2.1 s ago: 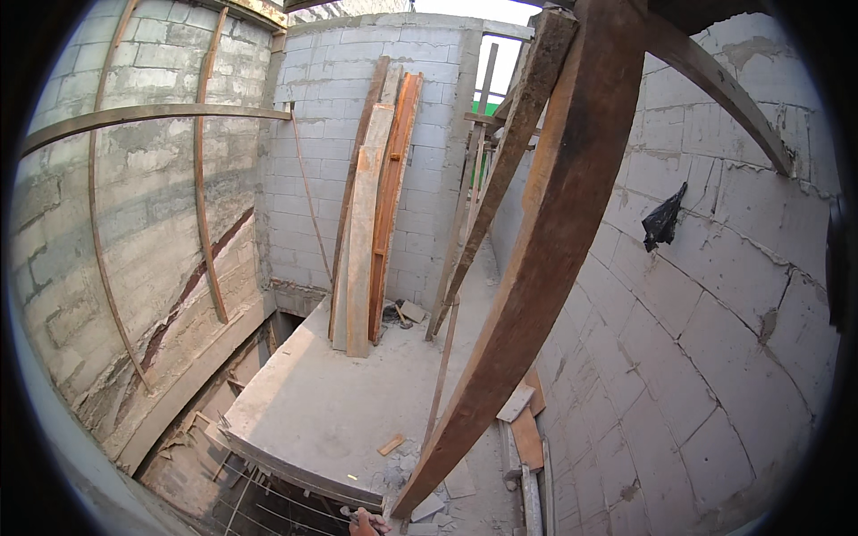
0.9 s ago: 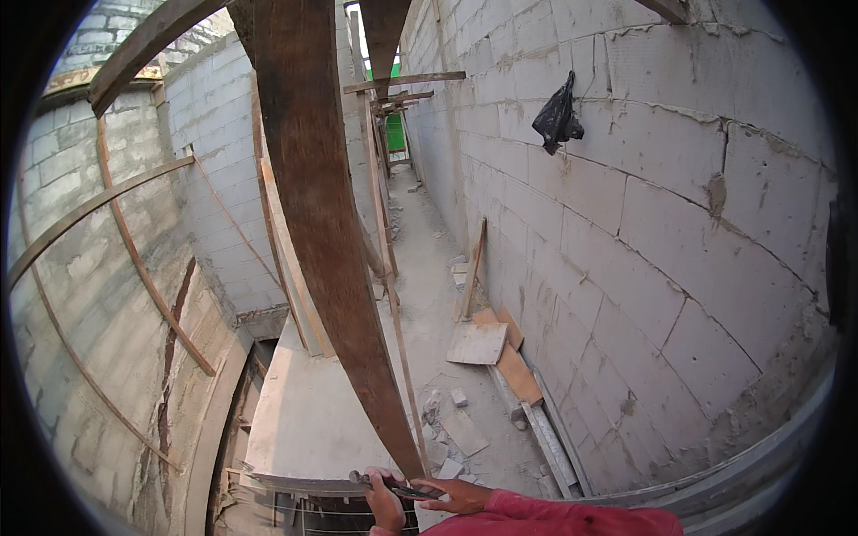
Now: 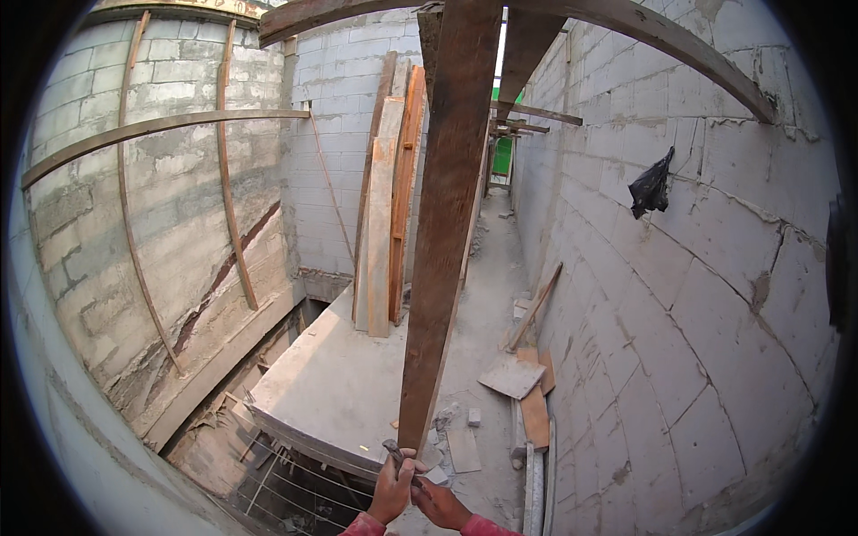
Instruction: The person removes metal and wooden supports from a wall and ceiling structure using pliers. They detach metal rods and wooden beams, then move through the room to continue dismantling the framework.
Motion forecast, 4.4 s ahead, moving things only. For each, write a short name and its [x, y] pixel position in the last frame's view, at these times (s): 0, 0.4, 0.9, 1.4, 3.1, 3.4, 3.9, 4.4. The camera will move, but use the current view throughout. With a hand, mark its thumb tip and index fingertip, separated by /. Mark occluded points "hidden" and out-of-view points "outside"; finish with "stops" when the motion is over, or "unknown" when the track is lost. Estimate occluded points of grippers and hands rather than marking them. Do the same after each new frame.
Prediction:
metal pincer pliers: [406, 472] [407, 487] [438, 493] [494, 455] [499, 413] [486, 397] [488, 389] [500, 401]
whitish square plywood board: [512, 377] [512, 377] [512, 377] [512, 377] [512, 377] [513, 380] [513, 361] [556, 349]
left hand: [409, 461]/[410, 455] [413, 482]/[409, 471] [406, 490]/[405, 481] [403, 394]/[388, 372] [502, 409]/[500, 412] [491, 398]/[487, 401] [494, 390]/[491, 392] [507, 393]/[504, 397]
right hand: [413, 491]/[409, 477] [414, 503]/[408, 497] [439, 508]/[431, 507] [486, 467]/[478, 466] [532, 395]/[533, 401] [534, 393]/[543, 397] [519, 366]/[523, 371] [568, 369]/[574, 373]

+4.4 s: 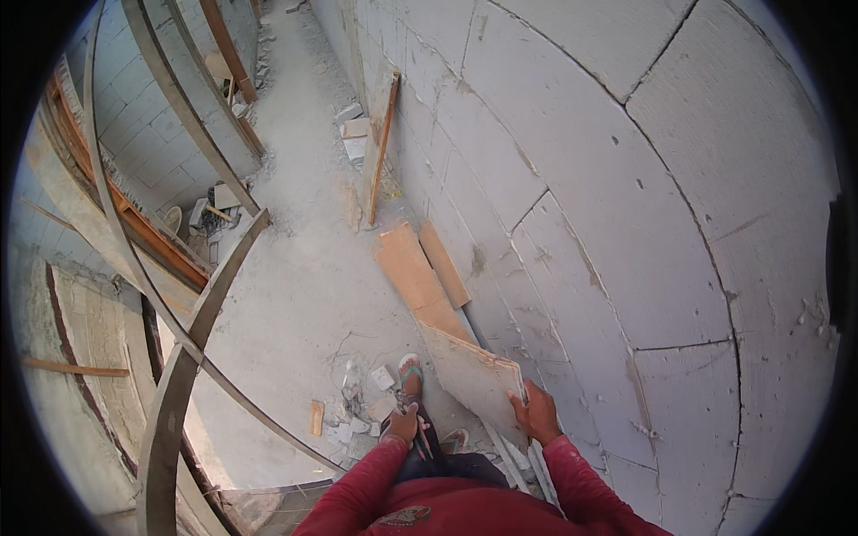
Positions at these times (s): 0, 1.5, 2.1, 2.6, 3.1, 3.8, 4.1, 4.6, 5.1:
metal pincer pliers: [414, 423] [453, 341] [509, 395] [467, 423] [491, 442] [380, 412] [354, 395] [329, 360] [287, 271]
whitish square plywood board: [476, 382] outside outside hidden hidden hidden hidden hidden hidden
left hand: [416, 404]/[414, 407] [467, 346]/[457, 354] [512, 405]/[499, 402] [478, 429]/[466, 425] [500, 445]/[488, 450] [371, 408]/[381, 396] [245, 392]/[245, 384] [173, 385]/[168, 383] [104, 201]/[101, 196]
right hand: [510, 395]/[520, 390] outside outside outside [541, 504]/[542, 500] [384, 426]/[375, 430] [357, 413]/[350, 409] [332, 375]/[335, 379] [287, 276]/[291, 289]

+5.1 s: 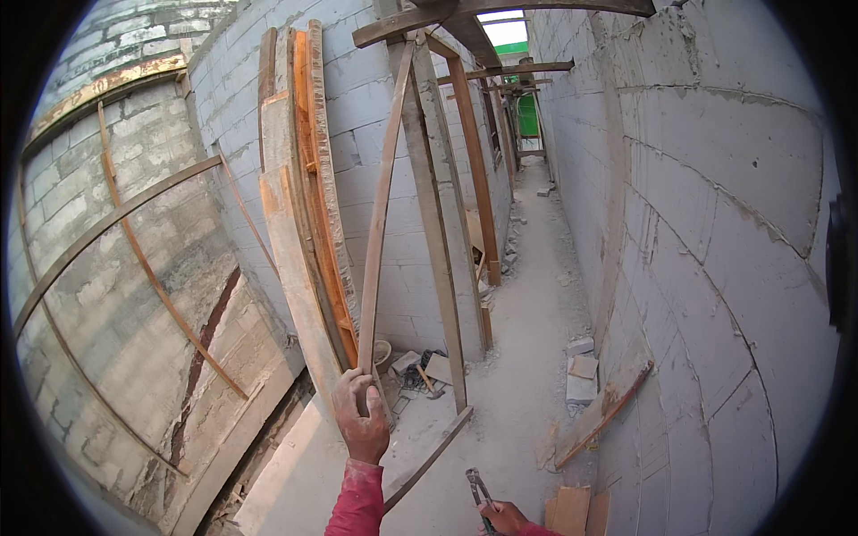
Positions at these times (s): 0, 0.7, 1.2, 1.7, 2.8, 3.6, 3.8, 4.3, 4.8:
metal pincer pliers: [481, 500] [514, 441] [510, 435] [508, 374] [442, 56] [411, 25] [428, 23] [422, 33] [408, 21]
left hand: [369, 391]/[366, 381] [379, 317]/[376, 299] [372, 319]/[361, 292] [374, 301]/[357, 271] [428, 53]/[423, 44] [421, 39]/[402, 24] [428, 36]/[409, 22] [430, 42]/[414, 24] [422, 29]/[401, 15]
right hand: [480, 505]/[474, 512] [511, 448]/[508, 456] [507, 442]/[505, 449] [506, 379]/[503, 369] [440, 68]/[437, 55] [419, 58]/[415, 47] [427, 55]/[420, 44] [419, 59]/[419, 43] [399, 63]/[408, 47]

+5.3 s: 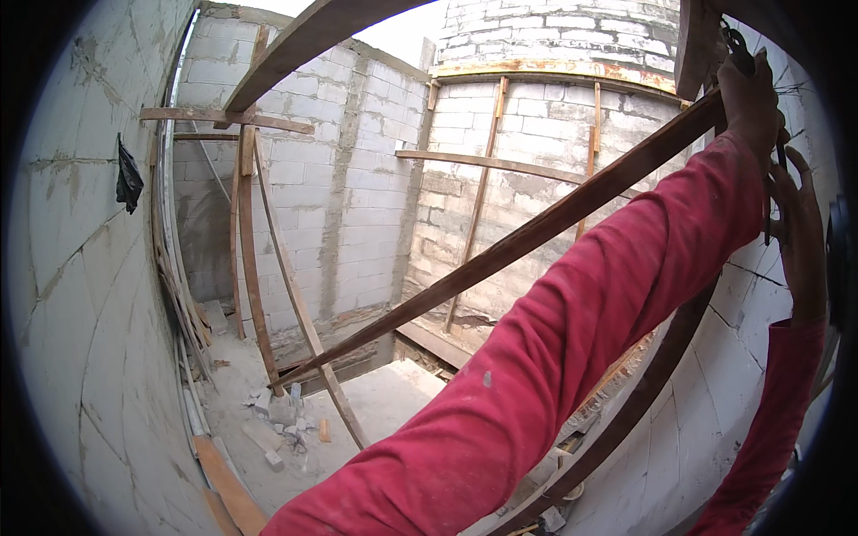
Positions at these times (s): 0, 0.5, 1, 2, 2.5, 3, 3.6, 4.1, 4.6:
metal pincer pliers: [767, 123] [777, 125] [778, 129] [780, 160] [778, 152] [779, 153] [780, 153] hidden hidden
right hand: [778, 176]/[780, 148] [776, 172]/[782, 159] [800, 172]/[790, 149] [793, 153]/[762, 165] [790, 154]/[780, 198] [755, 173]/[761, 152] [782, 173]/[772, 180] unknown

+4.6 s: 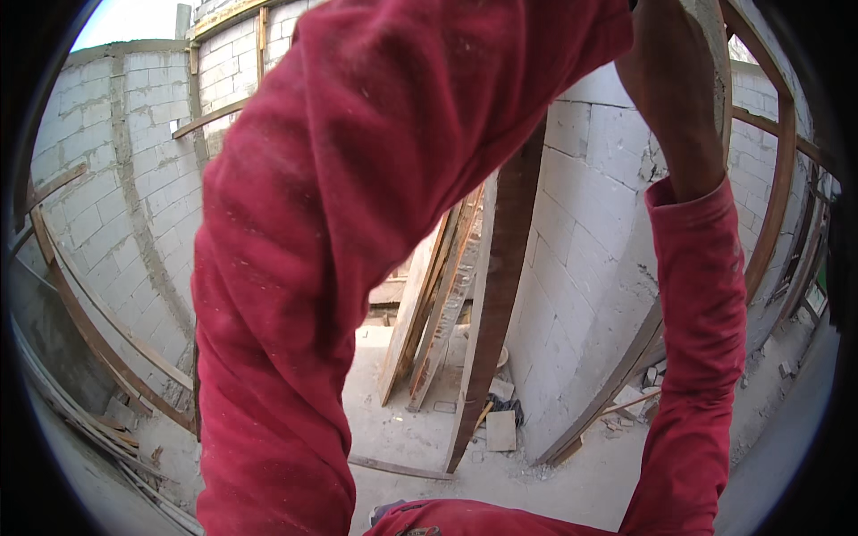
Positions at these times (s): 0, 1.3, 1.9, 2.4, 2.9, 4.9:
right hand: [586, 14]/[607, 11] [637, 7]/[652, 2] outside [693, 0]/outside outside [602, 5]/outside

